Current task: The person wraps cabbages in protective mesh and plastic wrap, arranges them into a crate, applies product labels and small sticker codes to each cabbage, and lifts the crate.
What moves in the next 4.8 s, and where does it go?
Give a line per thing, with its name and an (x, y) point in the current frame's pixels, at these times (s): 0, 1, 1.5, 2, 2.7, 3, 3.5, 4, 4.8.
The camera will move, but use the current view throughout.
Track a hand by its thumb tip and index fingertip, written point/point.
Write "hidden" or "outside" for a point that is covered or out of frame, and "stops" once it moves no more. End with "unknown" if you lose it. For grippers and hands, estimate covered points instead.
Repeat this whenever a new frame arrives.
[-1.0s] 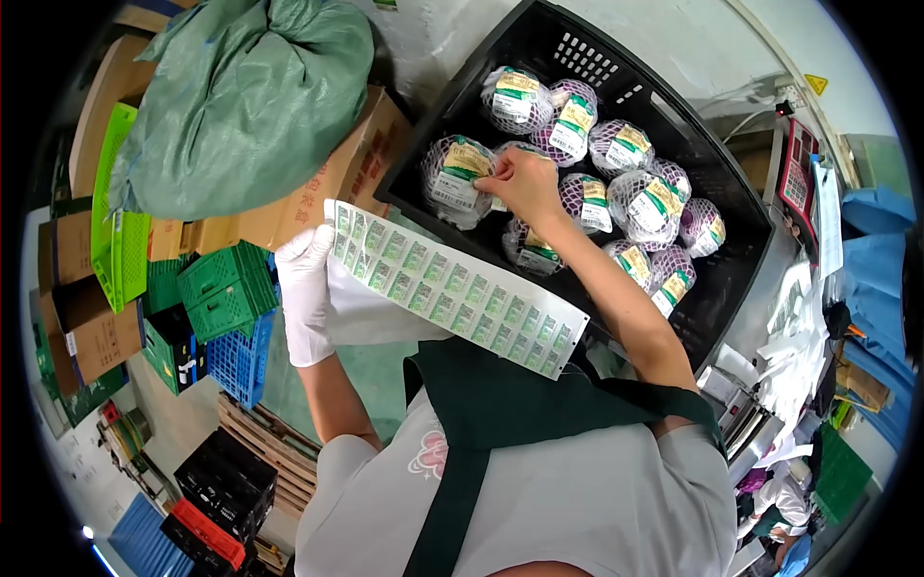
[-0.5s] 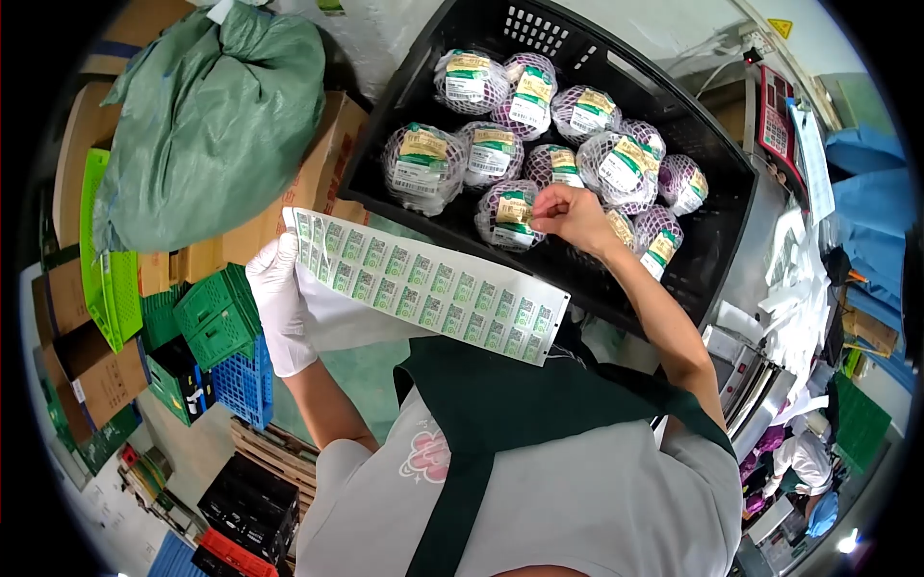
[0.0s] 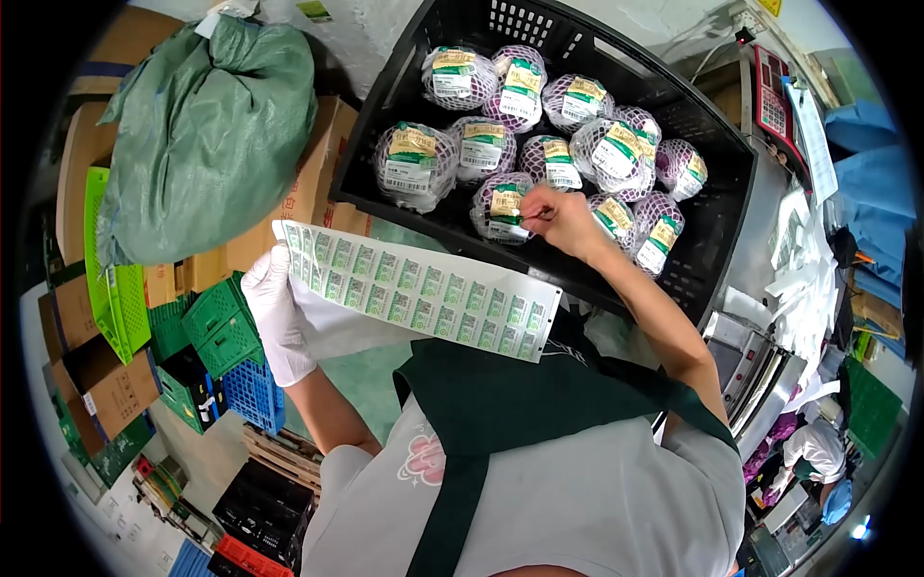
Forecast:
white sheet of green code stickers: (409, 293) (455, 243) (511, 257) (521, 266) (512, 289) (504, 300) (487, 282) (493, 276) (511, 283)
left hand: (282, 247)/(290, 243) (307, 205)/(289, 186) (511, 241)/(515, 211) (517, 249)/(517, 228) (520, 267)/(521, 260) (506, 276)/(509, 272) (477, 259)/(481, 255) (476, 254)/(480, 251) (490, 259)/(491, 255)
right hand: (525, 222)/(527, 210) (565, 253)/(571, 207) (552, 261)/(567, 211) (604, 243)/(612, 249) (555, 292)/(563, 261) (562, 290)/(550, 284) (644, 158)/(641, 164) (630, 232)/(635, 230) (673, 251)/(681, 247)

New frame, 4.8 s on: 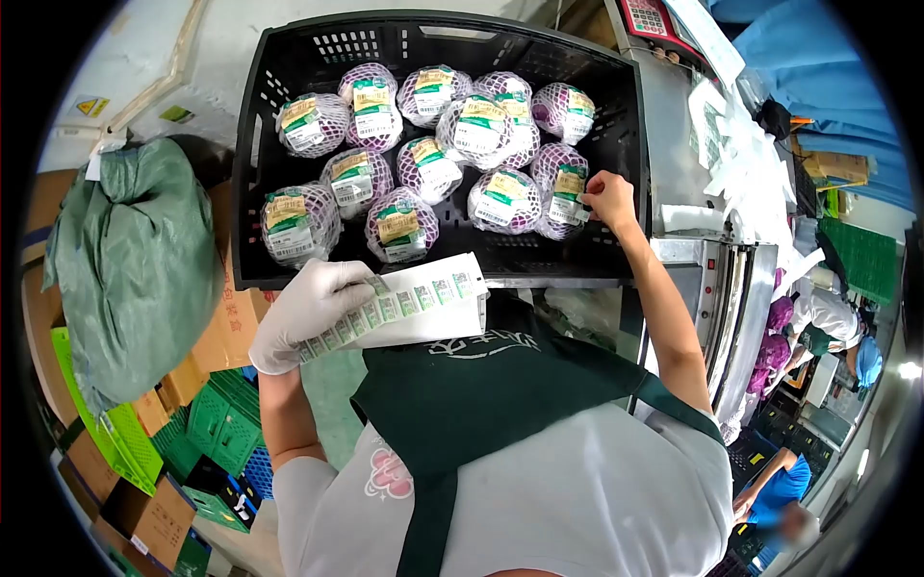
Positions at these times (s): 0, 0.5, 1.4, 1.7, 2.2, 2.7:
white sheet of green code stickers: (400, 307) (386, 312) (361, 312) (352, 312) (364, 306) (530, 125)
right hand: (582, 197)/(589, 190) (576, 193)/(587, 182) (430, 146)/(418, 145) (430, 143)/(423, 136) (421, 203)/(413, 185) (654, 177)/(654, 177)

